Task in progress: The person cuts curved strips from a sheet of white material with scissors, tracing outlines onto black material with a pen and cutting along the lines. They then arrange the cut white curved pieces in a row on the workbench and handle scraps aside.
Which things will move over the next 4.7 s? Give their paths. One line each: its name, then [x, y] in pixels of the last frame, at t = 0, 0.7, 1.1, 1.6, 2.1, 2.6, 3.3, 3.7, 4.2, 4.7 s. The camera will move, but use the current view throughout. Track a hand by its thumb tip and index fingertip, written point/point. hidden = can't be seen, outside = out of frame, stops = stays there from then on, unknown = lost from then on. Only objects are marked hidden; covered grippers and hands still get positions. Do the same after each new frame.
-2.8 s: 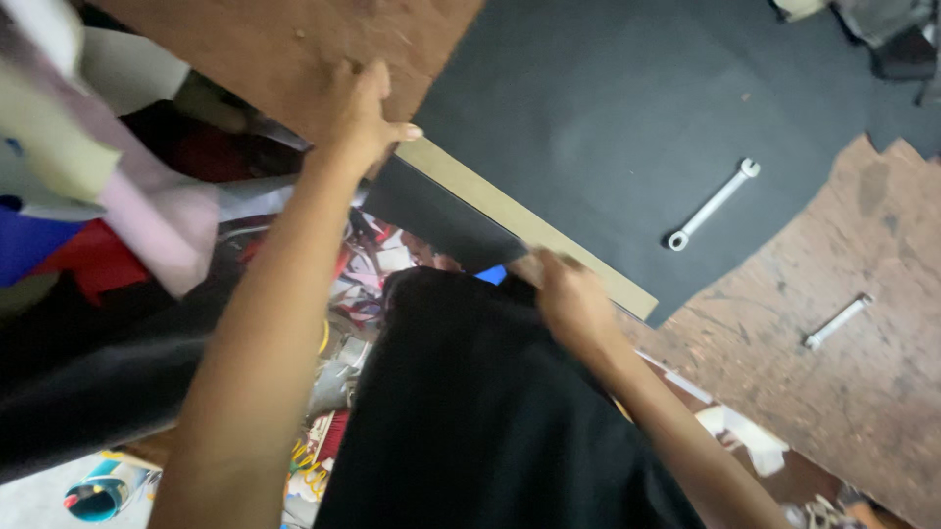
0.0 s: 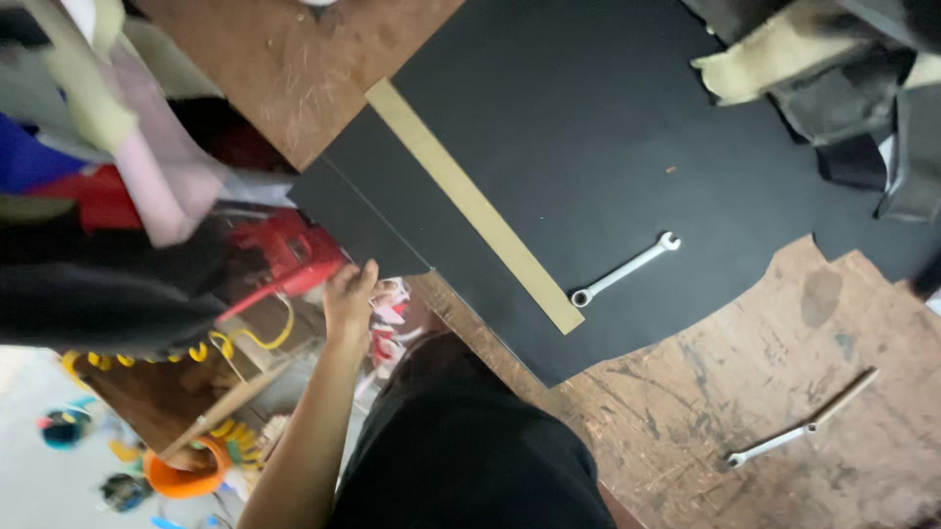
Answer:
black scissors: hidden [502, 336] [501, 328] [485, 312] [480, 307] [470, 302] [437, 260] [439, 263] [440, 267] [438, 273]
large black sheet: [603, 169] [550, 170] [544, 168] [529, 161] [528, 147] [523, 151] [521, 138] [533, 141] [528, 141] [525, 140]
left hand: [374, 260]/[371, 270] [391, 264]/[389, 284] [394, 265]/[391, 285] [397, 266]/[390, 285] [401, 266]/[394, 287] [399, 266]/[395, 283] [396, 260]/[391, 279] stops

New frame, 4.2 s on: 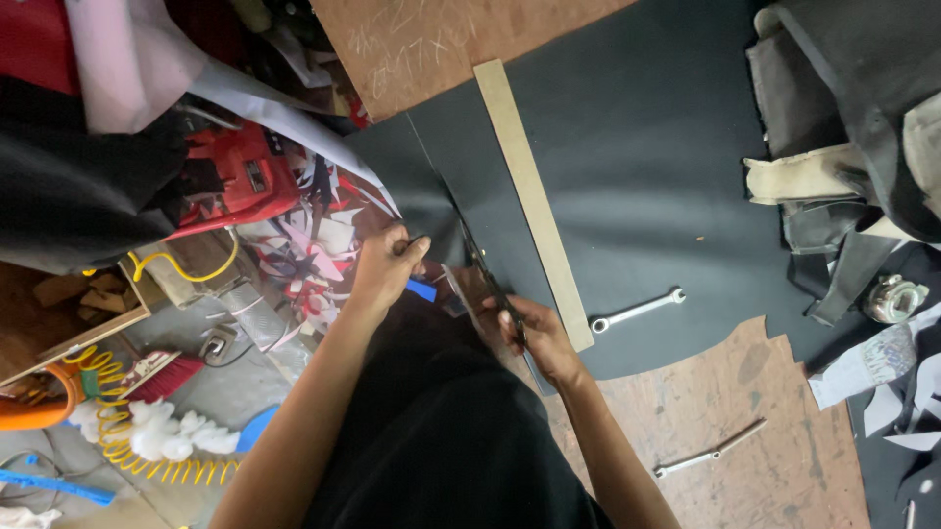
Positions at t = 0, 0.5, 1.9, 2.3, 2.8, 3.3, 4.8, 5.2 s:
black scissors: [482, 266] [484, 273] [488, 285] [472, 250] [468, 240] [483, 266] [505, 311] [475, 245]
left hand: [427, 240]/[413, 257] [423, 239]/[413, 255] [415, 235]/[406, 241] [420, 239]/[413, 242] [416, 238]/[405, 247] [406, 229]/[400, 235] [422, 231]/[400, 237] [420, 238]/[402, 242]
right hand: [500, 312]/[485, 308] [504, 323]/[483, 316] [507, 341]/[493, 332] [490, 300]/[476, 296] [487, 288]/[472, 290] [527, 315]/[489, 320] [531, 362]/[508, 358] [498, 295]/[481, 296]

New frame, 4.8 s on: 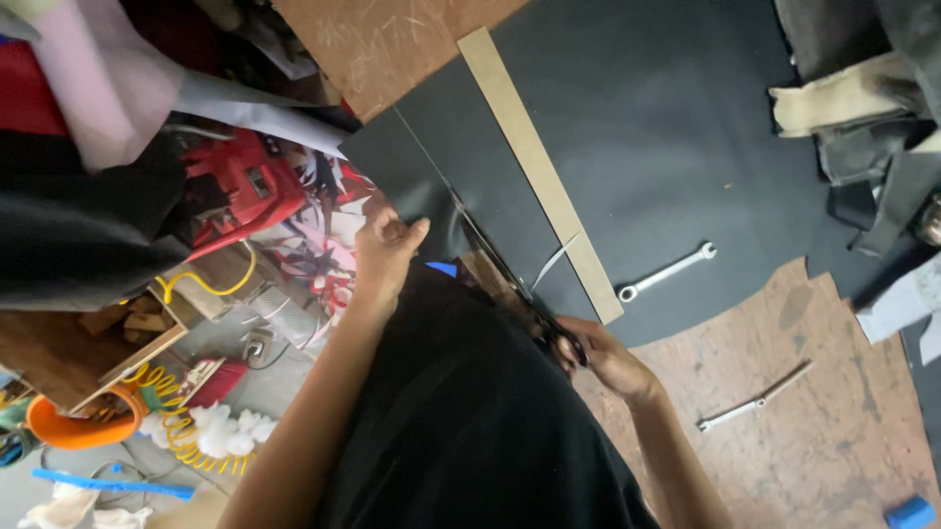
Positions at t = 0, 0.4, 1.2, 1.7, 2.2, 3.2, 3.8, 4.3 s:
tan cardboard ruler strip: [541, 175] [541, 175] [541, 175] [541, 175] [541, 175] [656, 96] [659, 105] [659, 105]
black scissors: [522, 291] [480, 229] [438, 174] [543, 231] [656, 389] [712, 447] [817, 430] [800, 439]
large silver wrench: [668, 272] [668, 272] [668, 272] [668, 272] [668, 272] [668, 272] [806, 140] [778, 164]
large black sheet: [647, 159] [644, 158] [668, 138] stops
small black offcut: hidden [391, 170] [395, 189] [282, 278] hidden hidden hidden hidden
left hand: [426, 219]/[405, 228] [426, 226]/[408, 233] [431, 250]/[413, 248] [265, 275]/[227, 240] [480, 246]/[482, 238] [656, 179]/[680, 150] [767, 170]/[804, 153] [853, 266]/[851, 252]
right hand: [556, 339]/[532, 335] [512, 277]/[496, 278] [460, 224]/[447, 226] [562, 295]/[539, 281] [645, 439]/[614, 407] [687, 455]/[668, 445] [764, 431]/[792, 431] [741, 424]/[761, 420]

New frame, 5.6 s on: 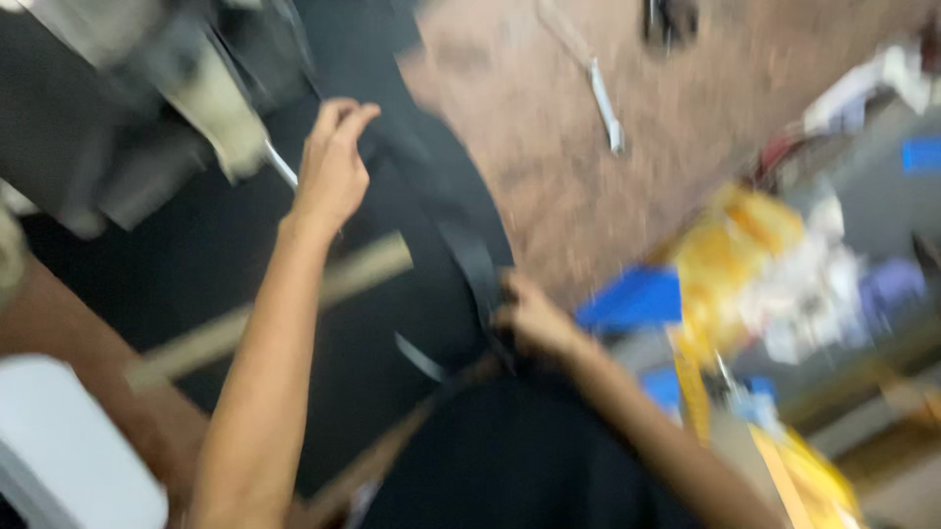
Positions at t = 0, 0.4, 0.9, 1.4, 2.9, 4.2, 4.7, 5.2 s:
long white curved strip: [434, 198] [436, 199] [470, 210] [422, 185] [457, 198] [436, 189] [429, 176] [438, 188]
left hand: [347, 145]/[372, 108] [443, 283]/[456, 236] [499, 334]/[512, 309] [381, 120]/[387, 117] [436, 173]/[390, 109] [455, 200]/[418, 132] [451, 203]/[411, 135] [459, 226]/[418, 155]
right hand: [497, 317]/[491, 291] [525, 334]/[521, 308] [534, 314]/[518, 276] [489, 298]/[487, 288] [512, 314]/[509, 276] [499, 313]/[498, 261] [514, 312]/[515, 264] [516, 315]/[516, 271]

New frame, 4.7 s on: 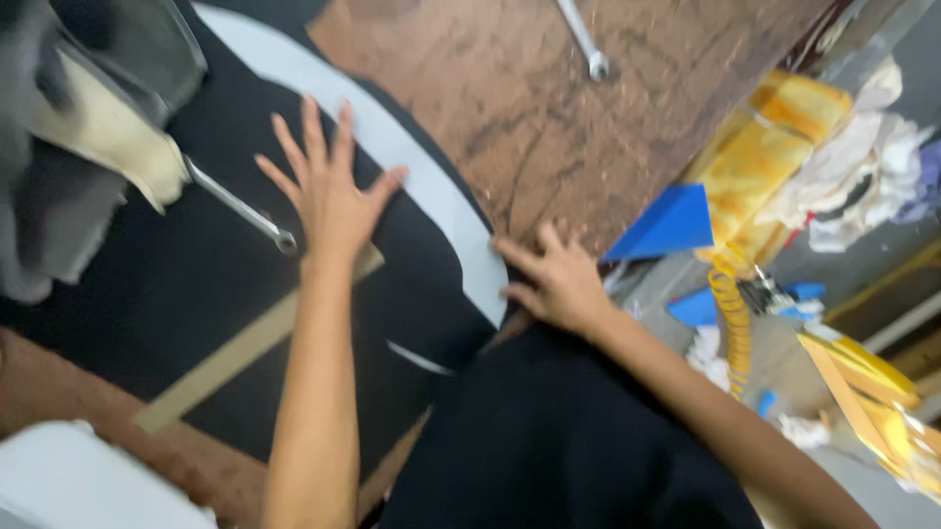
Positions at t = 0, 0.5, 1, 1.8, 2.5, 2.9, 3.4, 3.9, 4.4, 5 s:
long white curved strip: [390, 144] [405, 158] [408, 155] [392, 142] [393, 133] stops
gray and beige fabric pile: [73, 125] [73, 125] [73, 125] [73, 125] outside outside outside outside stops
left hand: [412, 178]/[347, 106] [428, 203]/[363, 128] [454, 227]/[397, 148] [388, 145]/[311, 68] [192, 141]/[170, 92] [119, 109]/[86, 38] [39, 89]/outside [125, 180]/[89, 155] [136, 188]/[91, 170] [150, 188]/[112, 174]
right hand: [508, 288]/[497, 236] [511, 290]/[502, 242] [511, 286]/[501, 237] [492, 293]/[477, 232] [538, 216]/[530, 184] [537, 217]/[531, 182] [539, 216]/[525, 179] [481, 171]/[475, 151] outside outside

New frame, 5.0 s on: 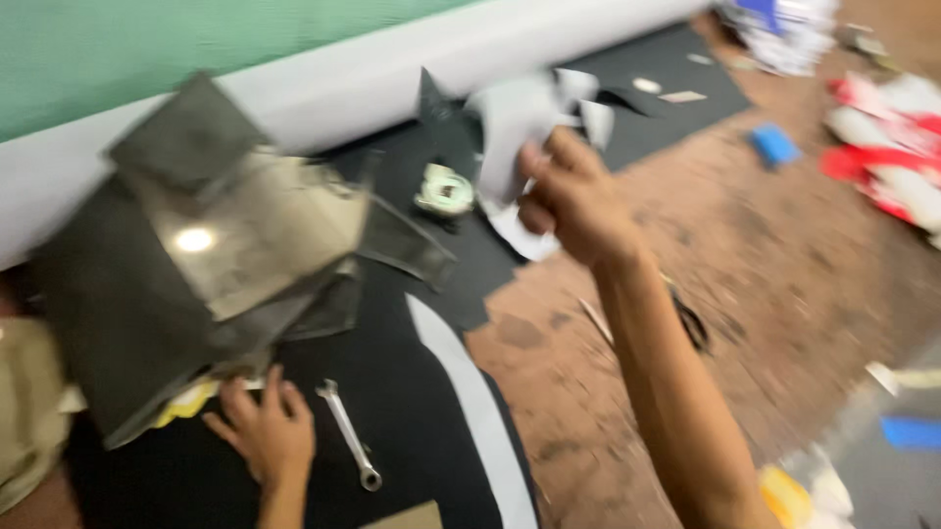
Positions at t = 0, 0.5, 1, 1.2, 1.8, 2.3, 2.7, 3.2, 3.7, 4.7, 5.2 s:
tan cardboard ruler strip: [404, 519] [404, 519] [404, 519] [404, 519] [404, 519] outside outside stops
shorter white curved strip: [507, 132] outside [434, 435] [441, 453] [453, 446] [454, 446] [452, 445] [450, 444] [454, 437] [443, 446] [428, 446]
left hand: [291, 384]/[274, 365] outside/[428, 496] [414, 371]/[375, 325] [411, 408]/[392, 360] [448, 474]/[431, 414] outside/[302, 525] [467, 518]/[456, 462] [464, 497]/[457, 440] [462, 502]/[456, 446] outside outside
right hand: [522, 147]/[521, 153] outside outside outside/[490, 510] outside outside outside outside outside unknown

